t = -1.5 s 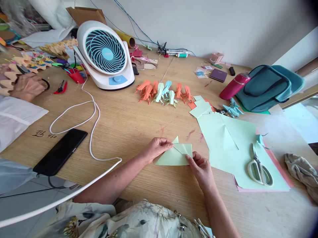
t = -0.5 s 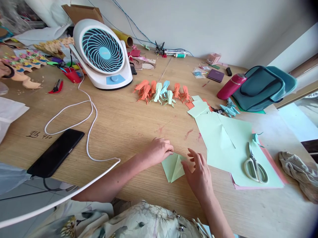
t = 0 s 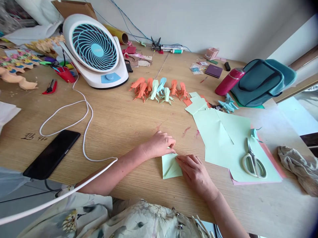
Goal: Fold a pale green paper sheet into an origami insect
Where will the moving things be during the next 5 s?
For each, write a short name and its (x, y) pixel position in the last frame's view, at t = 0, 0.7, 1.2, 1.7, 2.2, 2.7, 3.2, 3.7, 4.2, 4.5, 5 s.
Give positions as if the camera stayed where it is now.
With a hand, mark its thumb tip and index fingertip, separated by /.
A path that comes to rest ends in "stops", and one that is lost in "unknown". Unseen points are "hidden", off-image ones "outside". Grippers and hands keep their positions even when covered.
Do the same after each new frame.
left hand: (175, 152)/(170, 149) (174, 156)/(168, 149) (176, 151)/(173, 146) (169, 158)/(171, 146) (174, 157)/(174, 155) (172, 159)/(181, 160) (171, 164)/(178, 163) (166, 168)/(176, 172) (164, 170)/(174, 172) (160, 173)/(173, 172) (162, 174)/(172, 172)
right hand: (183, 166)/(174, 161) (183, 166)/(174, 160) (185, 167)/(174, 159) (183, 167)/(174, 159) (183, 168)/(174, 159) (183, 168)/(174, 160) (184, 168)/(174, 159) (185, 168)/(175, 160) (185, 169)/(175, 160) (185, 172)/(176, 165) (182, 176)/(174, 169)

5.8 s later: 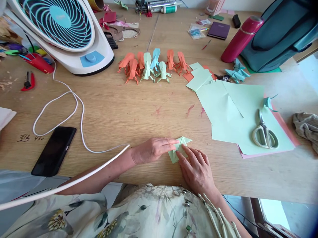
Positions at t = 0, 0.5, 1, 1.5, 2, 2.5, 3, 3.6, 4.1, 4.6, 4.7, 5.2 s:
left hand: (168, 148)/(178, 150) (176, 141)/(183, 142) (176, 144)/(183, 143) (175, 147)/(182, 143) (174, 152)/(183, 147) (174, 152)/(182, 148) (177, 157)/(178, 143) (175, 158)/(179, 145) (174, 156)/(182, 149) (174, 155)/(184, 152) stops
right hand: (183, 161)/(178, 153) (185, 162)/(178, 154) (185, 162)/(178, 152) (185, 161)/(177, 151) (188, 161)/(180, 152) (189, 167)/(179, 161) (192, 183)/(183, 168) (183, 172)/(186, 156) (182, 172)/(184, 156) (183, 172)/(184, 156) (182, 172)/(184, 156) (191, 169)/(188, 153)

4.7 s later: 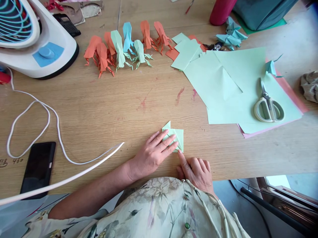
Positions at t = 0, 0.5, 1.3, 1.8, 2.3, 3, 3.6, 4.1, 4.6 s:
left hand: (168, 151)/(179, 144) (168, 151)/(179, 144) (167, 147)/(178, 144) (171, 150)/(179, 146) (169, 156)/(177, 151) (166, 157)/(177, 151) (167, 157)/(177, 151) (162, 155)/(169, 146) (170, 158)/(179, 149)
right hand: (181, 165)/(179, 149) (189, 160)/(183, 145) (193, 159)/(179, 152) (190, 162)/(176, 156) (190, 161)/(177, 153) (191, 161)/(177, 153) (188, 164)/(176, 156) stops

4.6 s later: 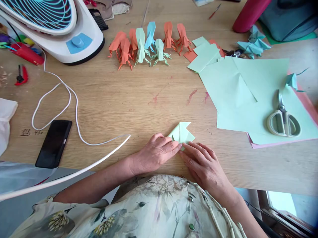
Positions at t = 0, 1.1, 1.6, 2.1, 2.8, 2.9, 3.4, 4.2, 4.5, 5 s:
left hand: (173, 154)/(184, 147) (172, 150)/(183, 148) (171, 149)/(183, 148) (169, 148)/(183, 149) stops
right hand: (190, 163)/(179, 154) (198, 169)/(190, 156) (199, 148)/(186, 138) (198, 147)/(186, 138) (197, 148)/(186, 139) (198, 148)/(186, 139) (197, 149)/(185, 140) (191, 158)/(178, 148) (192, 158)/(179, 149) (191, 160)/(178, 153)

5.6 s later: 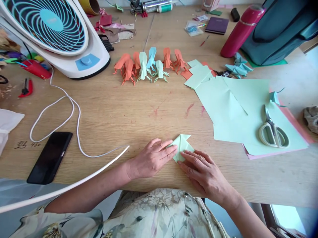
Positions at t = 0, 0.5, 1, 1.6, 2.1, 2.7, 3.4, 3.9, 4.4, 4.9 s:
left hand: (168, 159)/(178, 152) (171, 161)/(177, 153) (174, 162)/(180, 148) (171, 145)/(177, 143) (175, 142)/(178, 125) (173, 139)/(176, 123) (173, 138)/(177, 122) (179, 147)/(176, 122) (177, 143)/(175, 122) (175, 141)/(174, 122)

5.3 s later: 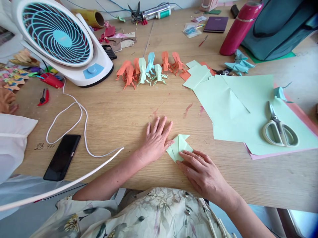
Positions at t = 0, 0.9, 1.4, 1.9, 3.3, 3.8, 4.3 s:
right hand: (189, 171)/(178, 164) (187, 171)/(177, 157) (186, 171)/(176, 158) (187, 171)/(176, 160) (186, 170)/(175, 160) (185, 170)/(174, 159) (185, 170)/(174, 157)

